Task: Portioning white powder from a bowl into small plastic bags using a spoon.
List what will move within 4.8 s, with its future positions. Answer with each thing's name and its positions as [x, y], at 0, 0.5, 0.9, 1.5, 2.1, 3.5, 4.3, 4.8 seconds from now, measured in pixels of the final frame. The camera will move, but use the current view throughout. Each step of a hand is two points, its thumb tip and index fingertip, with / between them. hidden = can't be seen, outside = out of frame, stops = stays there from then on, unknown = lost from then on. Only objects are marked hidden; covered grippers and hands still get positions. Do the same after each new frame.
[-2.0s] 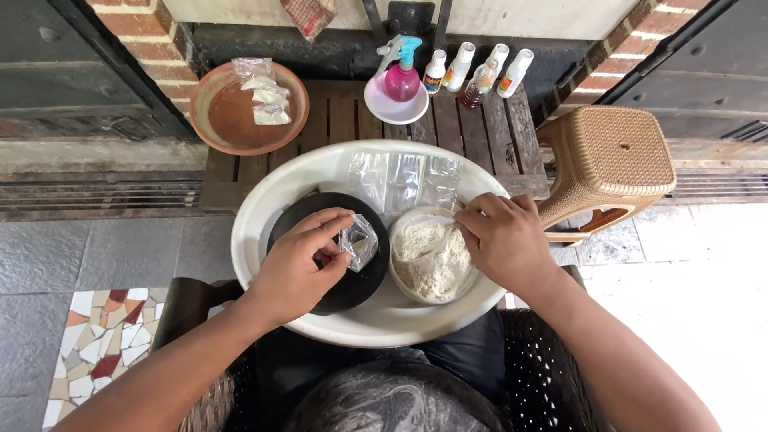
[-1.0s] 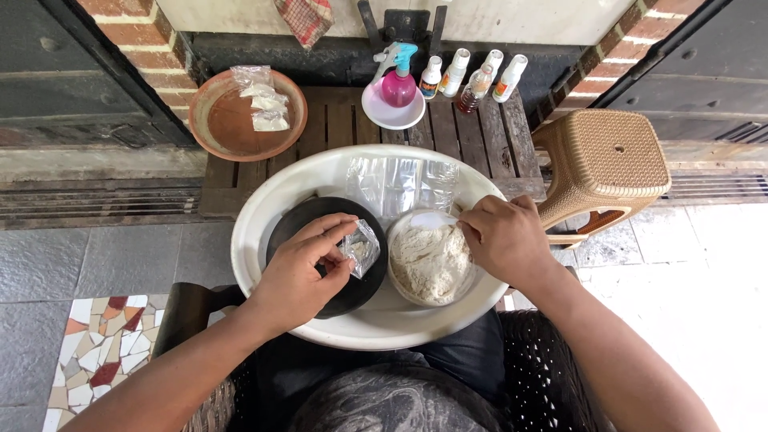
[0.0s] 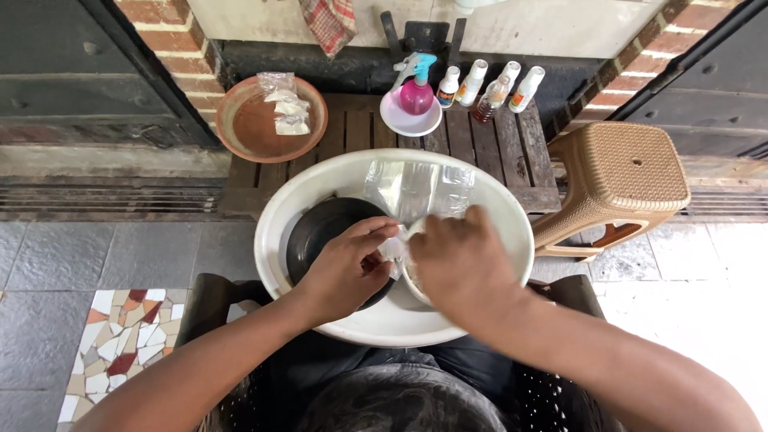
small clear plastic bag: [391, 258] [375, 240] stops
white plastic spoon: [402, 245] [463, 240] [459, 237] [467, 223] [468, 223] [466, 229] [457, 242] [465, 229]
left hand: [388, 263]/[398, 230] [360, 253]/[371, 218] [356, 251]/[362, 225] [355, 252]/[362, 219] [357, 252]/[363, 218] stops
right hand: [428, 254]/[427, 258] [482, 240]/[484, 242] [475, 236]/[477, 239] [480, 229]/[480, 226] [485, 228]/[482, 227] [478, 239]/[474, 235] [472, 242]/[471, 243] [478, 237]/[478, 236]

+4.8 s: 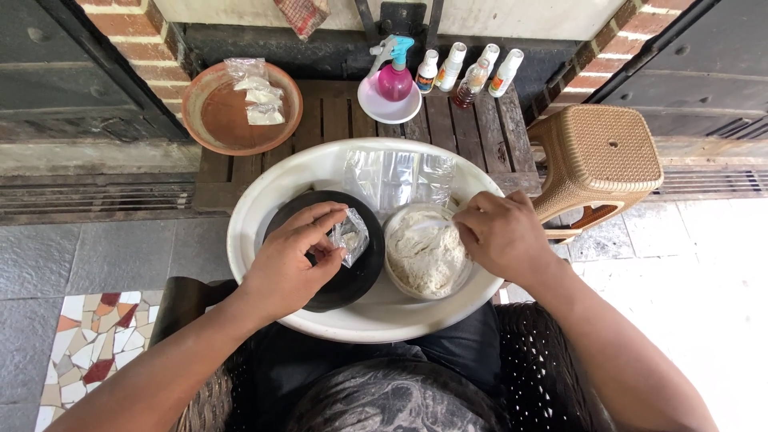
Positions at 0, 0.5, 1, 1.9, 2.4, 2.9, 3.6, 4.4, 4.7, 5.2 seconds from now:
small clear plastic bag: [350, 236] [352, 238] [352, 239] [357, 242] [363, 241] [371, 250] [361, 243] [352, 242] stops
white plastic spoon: [448, 220] [451, 217] [452, 215] [455, 214] [460, 220] [414, 235] [431, 233] [434, 235] [431, 233] [442, 227]
left hand: [339, 251]/[347, 213] [340, 252]/[348, 214] [341, 253]/[347, 215] [346, 256]/[356, 218] [355, 254]/[363, 217] [368, 260]/[375, 224] [350, 253]/[364, 219] [336, 253]/[352, 217] stops
right hand: [460, 227]/[460, 227] [465, 220]/[463, 218] [465, 221]/[462, 217] [469, 215]/[465, 215] [479, 221]/[471, 221] [433, 230]/[432, 235] [461, 245]/[456, 244] [443, 229]/[444, 230] [444, 236]/[444, 235] [454, 227]/[451, 226]

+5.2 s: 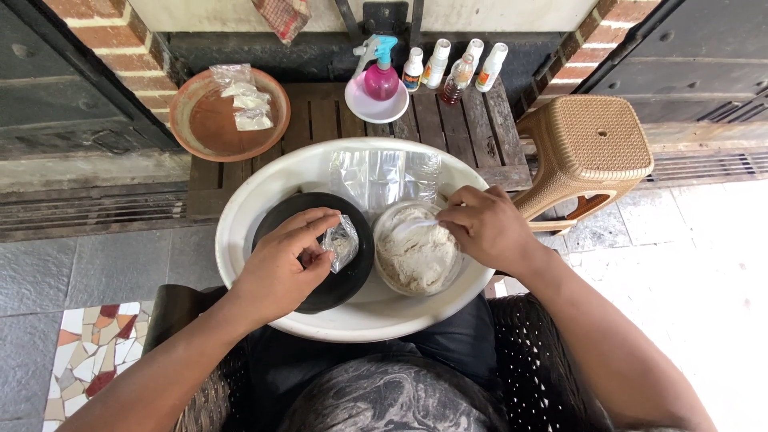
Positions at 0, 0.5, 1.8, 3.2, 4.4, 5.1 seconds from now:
small clear plastic bag: [341, 242] [341, 243] [314, 222] [305, 228] [312, 230] [322, 233]
white plastic spoon: [430, 223] [427, 223] [409, 244] stops
left hand: [324, 255]/[339, 219] [328, 258]/[342, 221] [322, 239]/[326, 227] [316, 232]/[307, 246] [310, 232]/[325, 241] [302, 235]/[290, 207]
right hand: [443, 222]/[440, 222] [445, 225]/[441, 218] [339, 230]/[337, 178] [338, 228]/[339, 229] [350, 231]/[346, 210] [335, 215]/[330, 204]

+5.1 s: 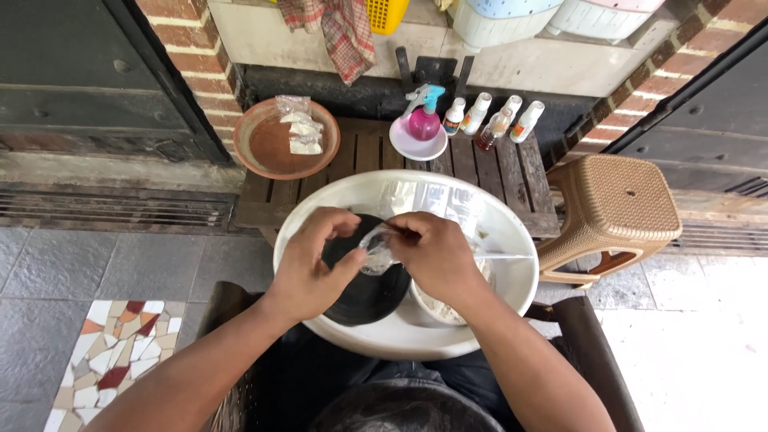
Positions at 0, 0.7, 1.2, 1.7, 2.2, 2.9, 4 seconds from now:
small clear plastic bag: [378, 250] [362, 261] [367, 258] [374, 254] [375, 253] stops
white plastic spoon: [494, 256] [494, 256] [494, 256] [482, 255] [481, 243] [486, 243] [490, 246]
left hand: [363, 248]/[355, 222] [349, 258]/[344, 251] [349, 253]/[351, 251] [354, 252]/[368, 240] [359, 254]/[370, 236] [360, 255]/[372, 235] [366, 261]/[379, 235]
right hand: [390, 235]/[385, 225] [385, 252]/[375, 233] [375, 250]/[377, 232] [494, 263]/[491, 254] [489, 259]/[487, 260] [494, 253]/[495, 251] [501, 253]/[497, 248]

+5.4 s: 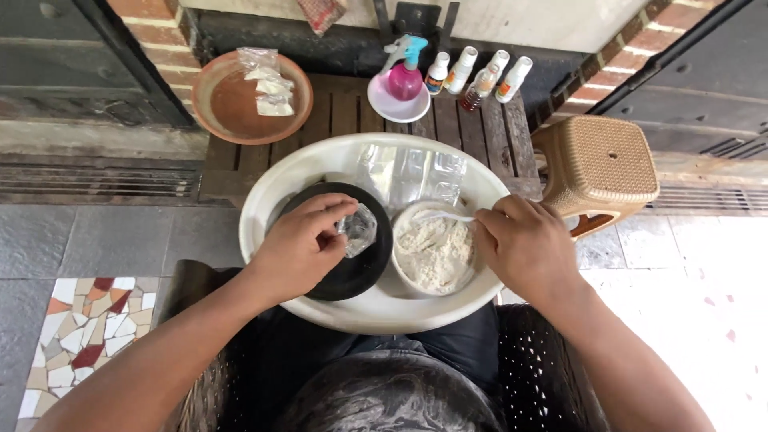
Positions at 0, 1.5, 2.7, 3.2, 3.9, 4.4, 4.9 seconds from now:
white plastic spoon: [457, 217] [458, 217] [464, 214] [442, 232] [385, 232] [452, 213] [461, 210]
right hand: [484, 220]/[483, 223] [469, 218]/[471, 220] [478, 218]/[476, 217] [465, 238]/[457, 231] [417, 248]/[404, 243] [462, 215]/[462, 214] [476, 214]/[476, 216]

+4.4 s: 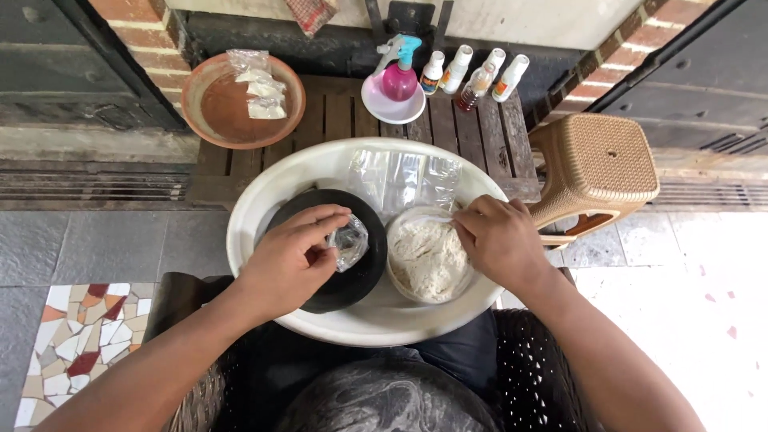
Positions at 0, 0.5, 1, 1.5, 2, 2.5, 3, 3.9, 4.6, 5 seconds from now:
white plastic spoon: [446, 220] [456, 216] [457, 219] [459, 220] [460, 218] [417, 235] [368, 239] [454, 216] [450, 221] [447, 221]
right hand: [457, 221]/[457, 220] [472, 220]/[471, 222] [474, 223]/[471, 224] [476, 223]/[479, 230] [478, 221]/[480, 225] [437, 236]/[435, 237] [403, 237]/[408, 259] [466, 218]/[466, 217] [461, 224]/[460, 223] [461, 222]/[458, 221]

